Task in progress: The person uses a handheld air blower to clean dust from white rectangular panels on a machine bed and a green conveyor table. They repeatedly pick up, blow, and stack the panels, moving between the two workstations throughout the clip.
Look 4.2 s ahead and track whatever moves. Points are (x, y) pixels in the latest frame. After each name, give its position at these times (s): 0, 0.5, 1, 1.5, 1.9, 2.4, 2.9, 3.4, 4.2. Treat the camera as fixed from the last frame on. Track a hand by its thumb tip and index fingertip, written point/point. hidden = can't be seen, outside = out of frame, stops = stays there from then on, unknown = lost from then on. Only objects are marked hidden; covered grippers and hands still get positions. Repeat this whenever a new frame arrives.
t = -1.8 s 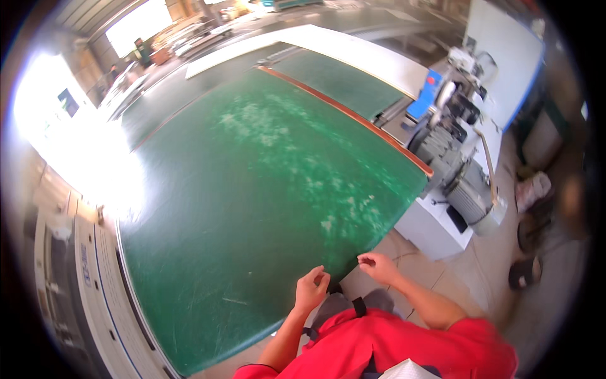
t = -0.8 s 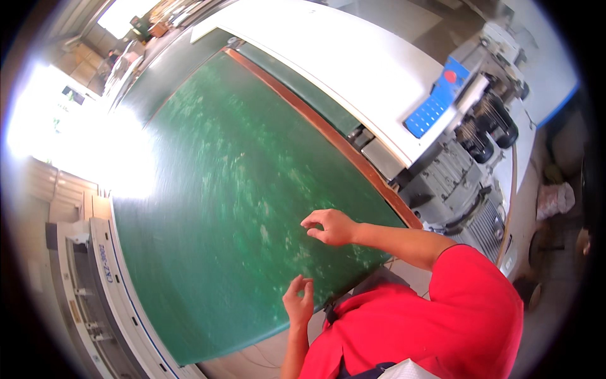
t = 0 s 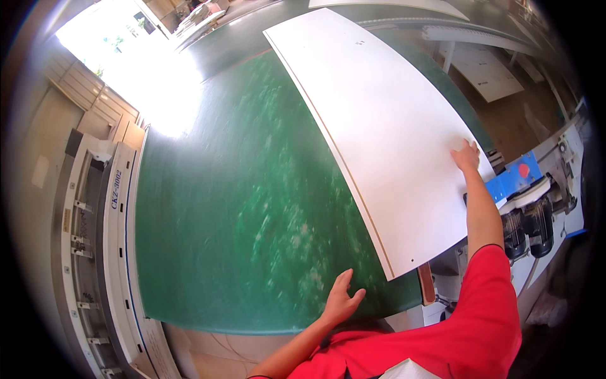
white panel with a groove along one edge: (371, 118) (345, 123) (265, 138) (204, 139) (148, 194) hidden hidden hidden hidden
left hand: (362, 289)/(349, 270) (374, 286)/(354, 263) (306, 271)/(281, 259) (228, 334)/(212, 331) (266, 363)/(260, 360) outside outside outside unknown
right hand: (453, 152)/(464, 140) (441, 149)/(452, 132) (387, 154)/(407, 143) (259, 177)/(271, 166) (218, 323)/(214, 313) (253, 374)/(248, 371) outside outside unknown

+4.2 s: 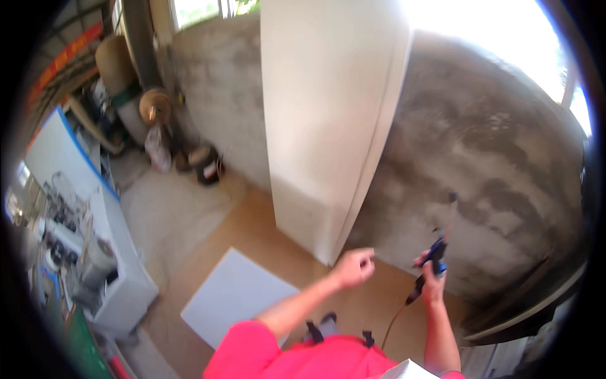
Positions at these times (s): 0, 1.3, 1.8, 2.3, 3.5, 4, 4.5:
blue and black air blow gun with hose: (436, 256) (447, 233) (445, 245) hidden outside outside outside
large plain white panel: (327, 99) (338, 132) (362, 152) (405, 197) (493, 276) (523, 324) (536, 305)
left hand: (373, 265)/(372, 262) (276, 114)/(274, 124) (297, 130)/(288, 130) (309, 194)/(303, 203) unknown
right hand: (429, 264)/(428, 255) (441, 229)/(447, 226) (450, 242)/(449, 240) (478, 269)/(476, 263) outside/(440, 378) outside outside

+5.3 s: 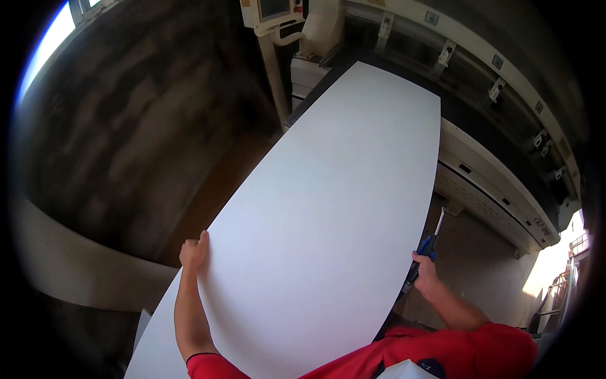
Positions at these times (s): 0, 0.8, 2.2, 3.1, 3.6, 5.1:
blue and black air blow gun with hose: (425, 249) (457, 156) (421, 121) (421, 115) (445, 40) (443, 31)
large plain white panel: (308, 232) (347, 207) (379, 165) (385, 165) (366, 183) (367, 187)
left hand: (204, 230)/(201, 247) (312, 371)/outside (378, 348)/(370, 338) (383, 340)/(374, 330) (391, 329)/(382, 318) (386, 330)/(378, 320)
right hand: (412, 252)/(410, 251) (452, 159)/(455, 164) (425, 128)/(423, 116) (424, 119)/(424, 115) (440, 39)/(445, 50) (442, 34)/(446, 36)

